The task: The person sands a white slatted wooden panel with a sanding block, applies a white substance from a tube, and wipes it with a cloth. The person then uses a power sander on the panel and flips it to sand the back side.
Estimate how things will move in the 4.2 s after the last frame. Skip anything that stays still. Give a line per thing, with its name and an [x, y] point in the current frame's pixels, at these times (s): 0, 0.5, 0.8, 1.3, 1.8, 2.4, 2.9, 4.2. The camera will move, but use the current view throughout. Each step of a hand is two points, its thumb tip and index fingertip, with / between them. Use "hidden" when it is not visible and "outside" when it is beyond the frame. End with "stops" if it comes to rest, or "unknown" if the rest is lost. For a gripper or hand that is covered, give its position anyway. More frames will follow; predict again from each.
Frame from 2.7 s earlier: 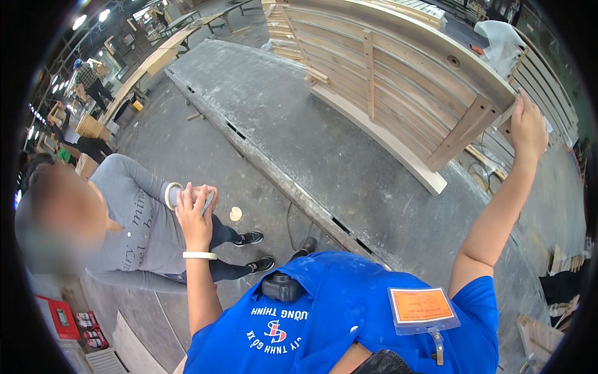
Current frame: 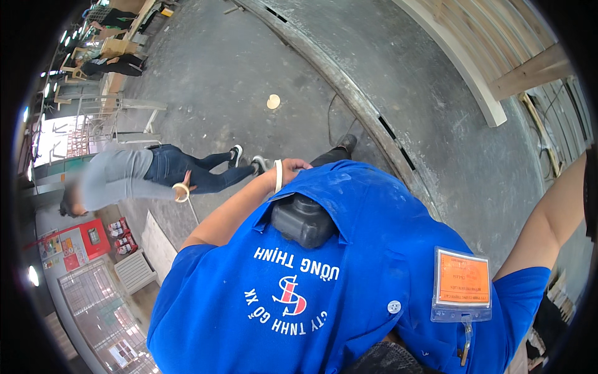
slatted wooden panel: hidden hidden hidden outside outside [474, 5] outside outside
left hand: [308, 180]/[310, 171] [312, 169]/[315, 156] [313, 154]/[310, 148] [310, 150]/[308, 145] [313, 150]/[312, 145] [301, 152]/[300, 146] [311, 115]/[314, 111] unknown

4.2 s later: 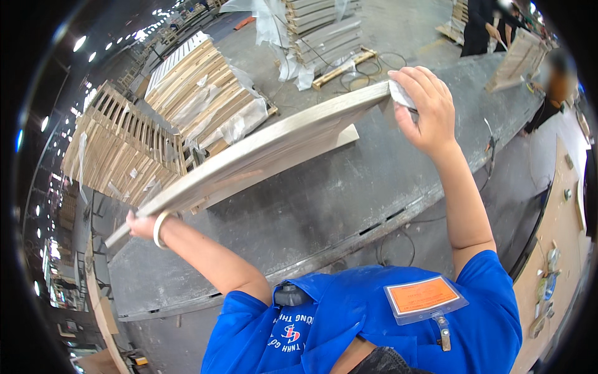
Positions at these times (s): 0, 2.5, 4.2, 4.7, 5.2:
slatted wooden panel: [266, 154] [430, 140] hidden hidden hidden
left hand: [125, 209]/[130, 212] outside unknown
right hand: [399, 106]/[397, 75] [506, 123]/[523, 112] unknown

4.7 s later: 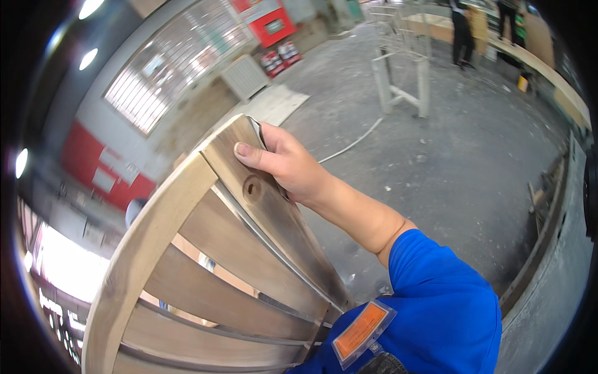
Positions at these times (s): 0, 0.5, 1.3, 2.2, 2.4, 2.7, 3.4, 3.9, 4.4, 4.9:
slatted wooden panel: [201, 323] [267, 108] [278, 68] [250, 96] [251, 89] [250, 78] [247, 69] [248, 67] [245, 73] [245, 77]
small gray sandpaper piece: [256, 129] [350, 41] [399, 8] [313, 33] [314, 30] [298, 31] [278, 35] [266, 43] [264, 52] [262, 57]
right hand: [234, 147]/[221, 139] [428, 3]/outside [391, 10]/[393, 8] [307, 37]/[311, 34] [309, 32]/[312, 30] [294, 33]/[294, 32] [275, 36]/[275, 35] [263, 45]/[264, 44] [262, 55]/[263, 55] [260, 60]/[262, 60]

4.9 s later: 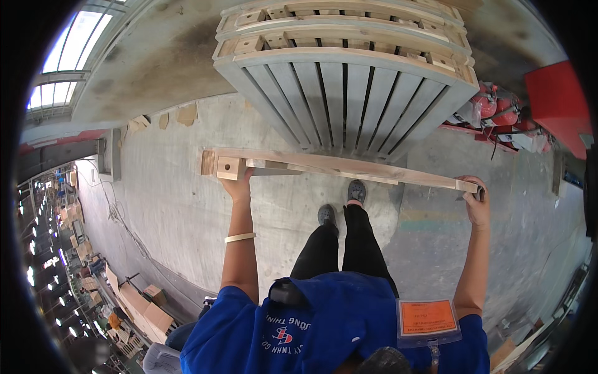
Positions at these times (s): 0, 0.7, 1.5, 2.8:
slatted wooden panel: [341, 168] [345, 130] [350, 127] [338, 135]
small gray sandpaper piece: [478, 194] [486, 141] [472, 133] hidden
left hand: [252, 168]/[228, 160] [251, 136]/[223, 128] [245, 127]/[219, 122] [259, 298]/[236, 287]
right hand: [461, 195]/[463, 181] [470, 139]/[472, 125] [455, 126]/[466, 118] [373, 208]/[380, 188]

